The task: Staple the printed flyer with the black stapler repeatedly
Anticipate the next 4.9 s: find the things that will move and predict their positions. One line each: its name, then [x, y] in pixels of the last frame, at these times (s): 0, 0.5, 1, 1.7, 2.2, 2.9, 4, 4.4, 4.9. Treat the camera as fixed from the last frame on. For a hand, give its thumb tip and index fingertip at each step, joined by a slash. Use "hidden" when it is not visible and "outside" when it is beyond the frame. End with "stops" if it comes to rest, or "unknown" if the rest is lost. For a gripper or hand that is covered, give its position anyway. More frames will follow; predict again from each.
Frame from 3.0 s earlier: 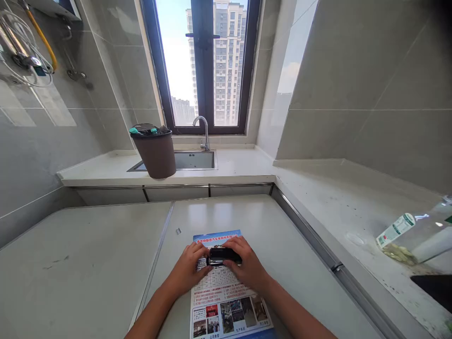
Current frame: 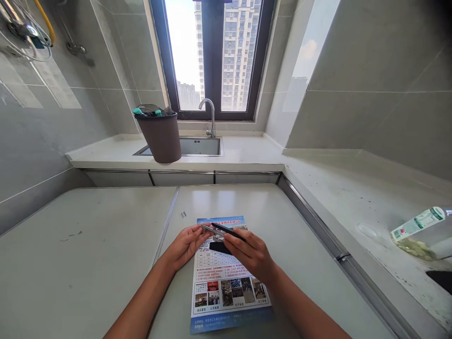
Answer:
black stapler: [227, 239] [235, 226] [247, 220] [239, 225] [230, 237] stops
strip of staples: hidden [204, 229] [199, 228] [201, 229] [208, 236] [216, 252] [263, 211] [261, 207] [261, 207]
left hand: [205, 228]/[212, 224] [204, 226]/[207, 223] [200, 227]/[201, 228] [203, 231]/[206, 226] [209, 240]/[211, 233] [217, 257]/[213, 244] [186, 217]/[188, 221] [183, 217]/[185, 222] [190, 221]/[191, 229]
right hand: [232, 244]/[219, 244] [250, 232]/[238, 221] [246, 225]/[250, 218] [239, 232]/[240, 223] [232, 243]/[232, 235] [223, 257]/[219, 259] [271, 216]/[268, 218] [264, 220]/[260, 216] [265, 221]/[260, 217]

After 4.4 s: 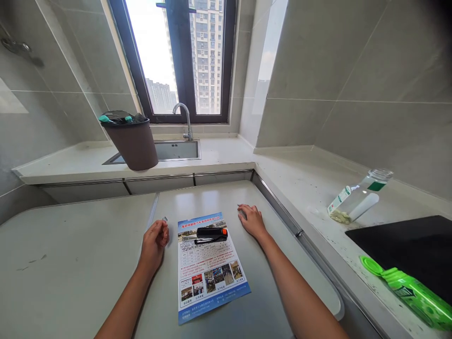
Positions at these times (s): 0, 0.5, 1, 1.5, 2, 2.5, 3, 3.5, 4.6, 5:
black stapler: [210, 234] [210, 234] [210, 234] [210, 234] [210, 234] [205, 237] [204, 239] [198, 243] [195, 248] [201, 247]
left hand: [163, 223]/[166, 227] [171, 226]/[173, 234] [166, 227]/[171, 216] [159, 247]/[170, 236] [163, 241]/[172, 240] [167, 247]/[179, 238] [170, 238]/[177, 239] [177, 247]/[183, 242] [181, 251]/[185, 246] [173, 252]/[176, 246]
right hand: [240, 215]/[237, 211] [241, 215]/[237, 213] [241, 215]/[236, 213] [241, 216]/[237, 214] [228, 222]/[226, 220] [210, 240]/[208, 230] [209, 241]/[206, 234] [204, 246]/[200, 238] [203, 254]/[197, 246] [207, 250]/[204, 242]

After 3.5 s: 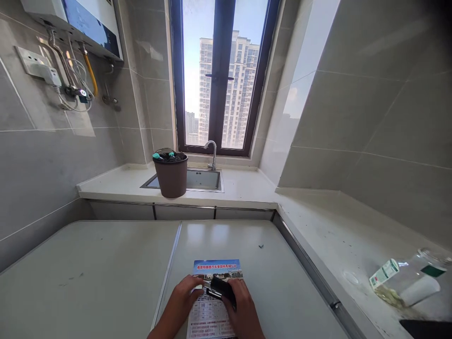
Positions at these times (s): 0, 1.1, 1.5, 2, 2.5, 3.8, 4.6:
black stapler: [222, 289] [219, 295] [226, 296] [221, 309] [258, 268] [241, 281] [239, 282]
printed flyer: [213, 313] [213, 313] [213, 313] [213, 313] [219, 326] [216, 324] [215, 322]
left hand: [200, 289]/[206, 284] [205, 295]/[208, 289] [197, 295]/[201, 289] [210, 319]/[208, 296] [200, 280]/[200, 268] [193, 270]/[200, 269] [190, 273]/[199, 269]
right hand: [228, 295]/[224, 284] [227, 305]/[222, 293] [232, 302]/[230, 291] [223, 317]/[223, 304] [259, 271]/[262, 261] [243, 282]/[237, 272] [241, 284]/[235, 278]

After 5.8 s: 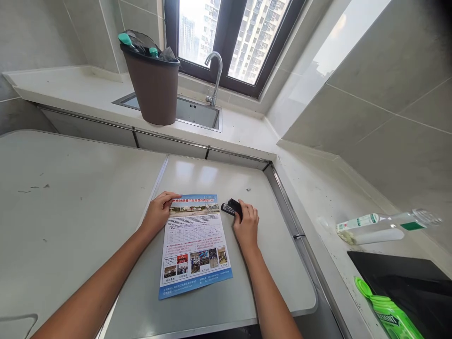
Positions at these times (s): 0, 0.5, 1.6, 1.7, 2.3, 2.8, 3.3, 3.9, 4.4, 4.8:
black stapler: [234, 208] [233, 209] [223, 221] [234, 221] [249, 226] stops
printed flyer: [195, 241] [195, 242] [217, 237] [228, 235] [247, 238] stops
left hand: [173, 199]/[182, 197] [175, 198]/[180, 192] [166, 199]/[175, 199] [166, 200]/[176, 199] [165, 202]/[174, 200] [165, 203]/[173, 201] [164, 203]/[173, 201] [164, 203]/[172, 203] [165, 203]/[173, 202] [165, 201]/[171, 197]
right hand: [240, 214]/[238, 200] [239, 213]/[236, 203] [229, 229]/[225, 217] [240, 228]/[236, 216] [263, 217]/[262, 213] [268, 215]/[268, 219] [268, 215]/[268, 218] [268, 215]/[268, 219] [267, 215]/[268, 219] [243, 199]/[245, 189]

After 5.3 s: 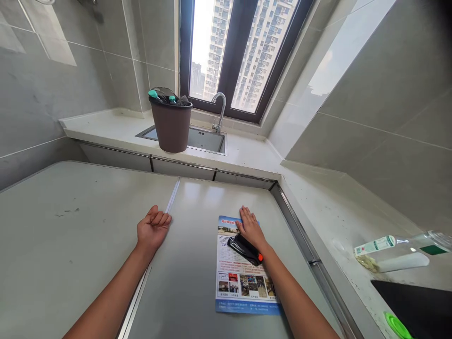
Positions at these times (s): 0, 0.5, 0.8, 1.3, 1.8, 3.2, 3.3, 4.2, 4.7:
black stapler: [245, 250] [184, 247] [184, 247] [184, 247] [184, 247] [219, 243] [223, 243] stops
printed flyer: [242, 265] [178, 265] [179, 265] [179, 265] [179, 265] [218, 262] [223, 261] [230, 260] [230, 261]
left hand: [159, 220]/[152, 220] [139, 219]/[134, 228] [142, 220]/[137, 228] [143, 217]/[135, 224] [143, 221]/[136, 223] [160, 218]/[151, 221] [164, 220]/[155, 222] [204, 248]/[209, 238] [204, 247]/[210, 241]
right hand: [237, 222]/[239, 210] [186, 218]/[187, 204] [189, 213]/[190, 201] [260, 225]/[261, 233] [267, 228]/[267, 235] [222, 251]/[217, 242] [225, 251]/[221, 240] [230, 245]/[229, 229] [235, 248]/[232, 240]

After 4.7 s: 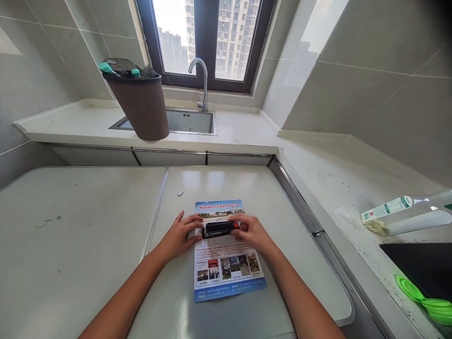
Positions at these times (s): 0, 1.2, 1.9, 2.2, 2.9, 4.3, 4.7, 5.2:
left hand: [200, 236]/[206, 229] [201, 238]/[202, 232] [191, 225]/[202, 217] [192, 223]/[201, 218] [189, 216]/[194, 212] [172, 209]/[175, 214] [171, 207]/[173, 212] [174, 208]/[176, 214]
right hand: [231, 232]/[228, 224] [222, 236]/[221, 220] [221, 237]/[211, 235] [220, 238]/[210, 238] [223, 236]/[220, 226] [246, 192]/[244, 193] [251, 185]/[249, 185] [249, 205]/[248, 207]

